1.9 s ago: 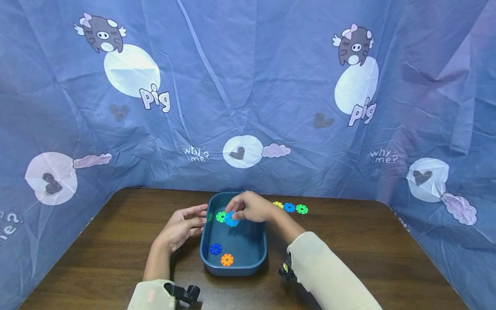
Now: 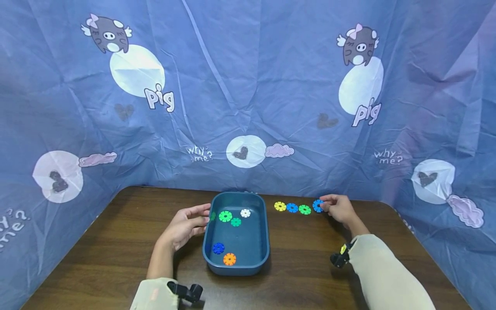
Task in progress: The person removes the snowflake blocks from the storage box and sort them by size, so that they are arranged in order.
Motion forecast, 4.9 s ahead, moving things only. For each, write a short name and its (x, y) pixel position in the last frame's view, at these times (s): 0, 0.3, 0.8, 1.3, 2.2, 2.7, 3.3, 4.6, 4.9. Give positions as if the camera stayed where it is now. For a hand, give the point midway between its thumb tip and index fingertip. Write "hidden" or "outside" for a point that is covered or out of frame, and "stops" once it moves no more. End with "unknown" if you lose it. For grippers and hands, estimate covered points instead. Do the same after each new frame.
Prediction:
light green snowflake block: (225, 217) (225, 217) (225, 217) (225, 217) (225, 217) (225, 217) (225, 217) (223, 230) (223, 234)
dark green snowflake block: (236, 222) (236, 222) (236, 222) (236, 222) (236, 222) (236, 222) (236, 222) (234, 233) (233, 234)
right hand: (314, 201) (315, 204) (315, 206) (313, 204) (271, 184) (249, 196) (232, 219) (224, 234) (223, 235)

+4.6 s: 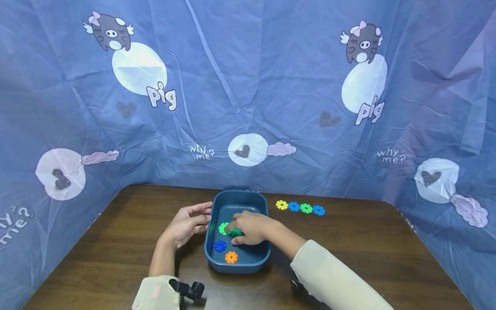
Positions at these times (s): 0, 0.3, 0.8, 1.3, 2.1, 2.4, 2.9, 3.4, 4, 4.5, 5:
light green snowflake block: (225, 228) (225, 232) (225, 232) (227, 232) (227, 232) (227, 230) (234, 215) (254, 201) (286, 196) (315, 197) (328, 202)
right hand: (226, 233) (225, 233) (223, 229) (224, 228) (226, 224) (225, 221) (232, 207) (252, 194) (283, 189) (311, 191) (326, 198)

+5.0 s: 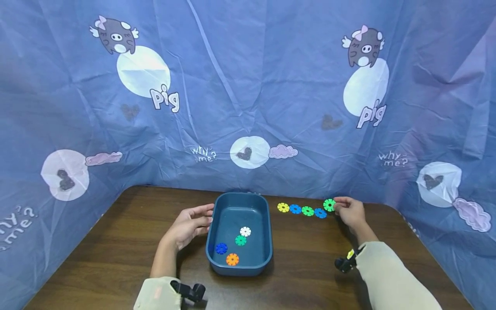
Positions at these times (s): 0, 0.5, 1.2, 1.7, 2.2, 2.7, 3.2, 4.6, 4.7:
light green snowflake block: (329, 205) (336, 213) stops
right hand: (328, 201) (334, 207) (332, 209) (330, 204) (307, 190) (282, 194) (264, 202) (240, 227) (240, 228)

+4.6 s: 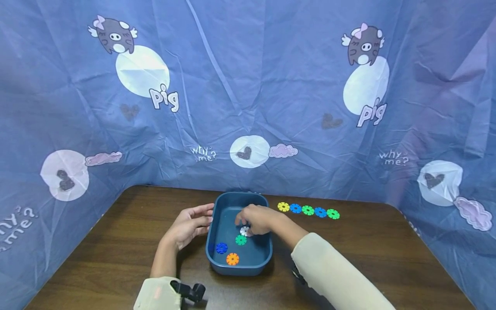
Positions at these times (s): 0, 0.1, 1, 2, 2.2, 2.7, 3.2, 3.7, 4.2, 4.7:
small white snowflake block: (245, 231) (245, 231) (241, 229) (239, 226) (238, 222) (253, 205) (289, 194) (321, 198) (342, 210) (347, 216)
right hand: (240, 227) (240, 227) (236, 226) (235, 219) (235, 216) (249, 200) (285, 190) (315, 193) (337, 206) (343, 212)

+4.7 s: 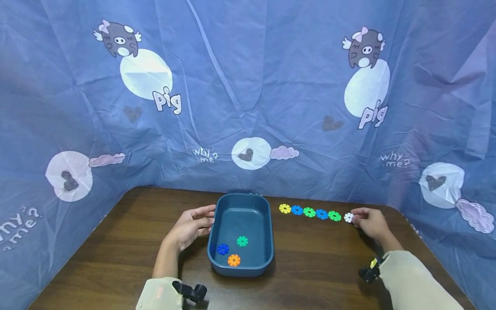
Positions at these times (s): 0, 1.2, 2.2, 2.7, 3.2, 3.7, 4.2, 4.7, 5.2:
dark green snowflake block: (242, 241) (242, 241) (242, 241) (242, 241) (242, 241) (241, 241) (239, 238) (239, 231) (265, 206)
right hand: (344, 214) (322, 198) (263, 205) (243, 223) (237, 237) (236, 238) (236, 236) (237, 224) (261, 201)

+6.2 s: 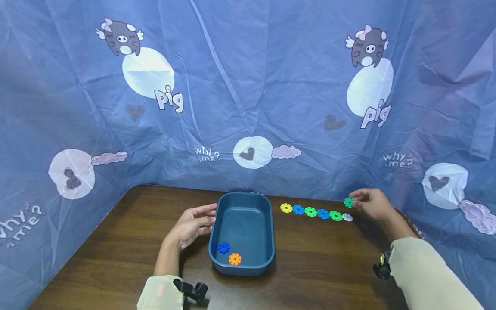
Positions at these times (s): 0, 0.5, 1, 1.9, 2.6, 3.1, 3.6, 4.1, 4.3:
dark green snowflake block: (349, 202) (361, 215) (360, 217) stops
right hand: (343, 198) (356, 211) (356, 213) (356, 215) (324, 191) (280, 205) (253, 219) (240, 240) (236, 245)

